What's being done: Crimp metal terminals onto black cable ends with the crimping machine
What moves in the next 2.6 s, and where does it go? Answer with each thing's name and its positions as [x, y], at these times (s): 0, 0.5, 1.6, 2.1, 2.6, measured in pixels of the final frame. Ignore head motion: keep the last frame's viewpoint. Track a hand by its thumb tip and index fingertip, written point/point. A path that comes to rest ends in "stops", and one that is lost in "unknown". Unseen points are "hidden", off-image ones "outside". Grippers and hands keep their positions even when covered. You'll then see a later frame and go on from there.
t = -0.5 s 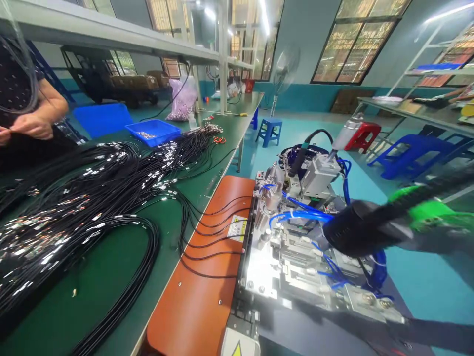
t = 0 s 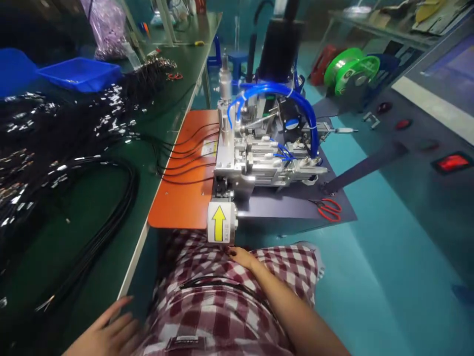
looped bundle of black cables: [127, 193] [127, 193] [127, 193] [140, 204] [145, 198]
left hand: [129, 332]/[140, 345] outside outside [104, 269]/[111, 254] [113, 208]/[103, 208]
right hand: [224, 253]/[224, 250] [228, 262]/[229, 260] [228, 257]/[230, 258] [237, 276]/[232, 271] unknown

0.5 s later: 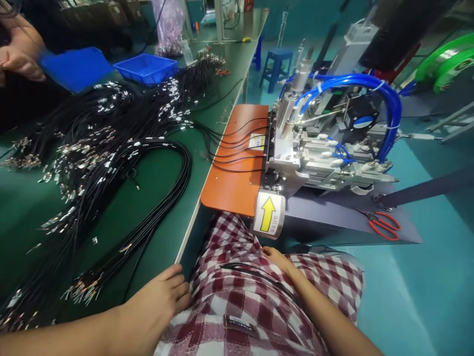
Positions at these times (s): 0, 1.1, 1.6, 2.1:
looped bundle of black cables: [178, 183] [178, 183] [183, 184] [190, 178]
left hand: [181, 313]/[183, 312] [183, 311]/[183, 315] [171, 228]/[174, 217] [185, 177]/[178, 176]
right hand: [255, 254]/[256, 253] [256, 250]/[256, 250] [272, 267]/[264, 262] unknown

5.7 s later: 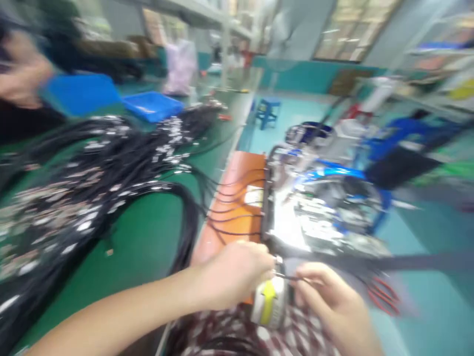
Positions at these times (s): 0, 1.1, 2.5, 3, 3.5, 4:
single black cable: [283, 276] [291, 271] [290, 265] [287, 266] [292, 275] [292, 268]
left hand: [277, 278]/[265, 287] [294, 272]/[291, 280] [298, 267]/[285, 269] [294, 263]/[290, 269] [297, 278]/[288, 281] [291, 269]/[291, 279]

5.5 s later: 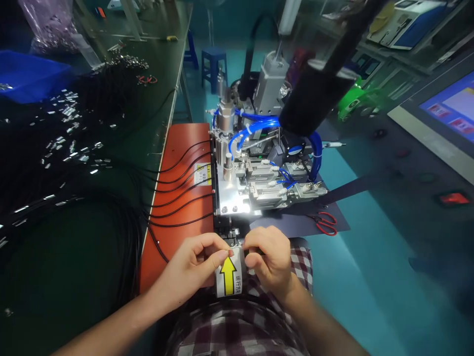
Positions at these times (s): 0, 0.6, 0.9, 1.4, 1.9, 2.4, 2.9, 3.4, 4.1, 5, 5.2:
left hand: [235, 251]/[233, 260] [232, 247]/[227, 252] [230, 240]/[231, 246] [231, 242]/[230, 245] [231, 242]/[230, 246] [230, 242]/[229, 248] [230, 243]/[227, 250] [232, 246]/[227, 251] stops
right hand: [242, 253]/[243, 255] [227, 247]/[231, 253] [227, 248]/[233, 255] [234, 245]/[237, 249] [235, 244]/[235, 247] [235, 244]/[236, 249] [230, 248]/[233, 251] [230, 249]/[234, 253] stops

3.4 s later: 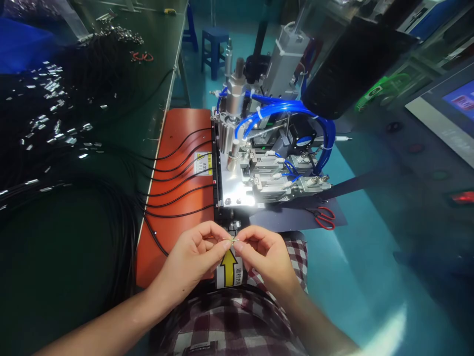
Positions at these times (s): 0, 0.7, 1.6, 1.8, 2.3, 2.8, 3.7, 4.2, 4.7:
left hand: [235, 239]/[229, 245] [234, 240]/[229, 245] [236, 243]/[230, 244] [235, 242]/[229, 245] [234, 241]/[228, 244] [241, 249]/[233, 248] [238, 236]/[233, 246] [241, 240]/[234, 250] [237, 243]/[238, 247]

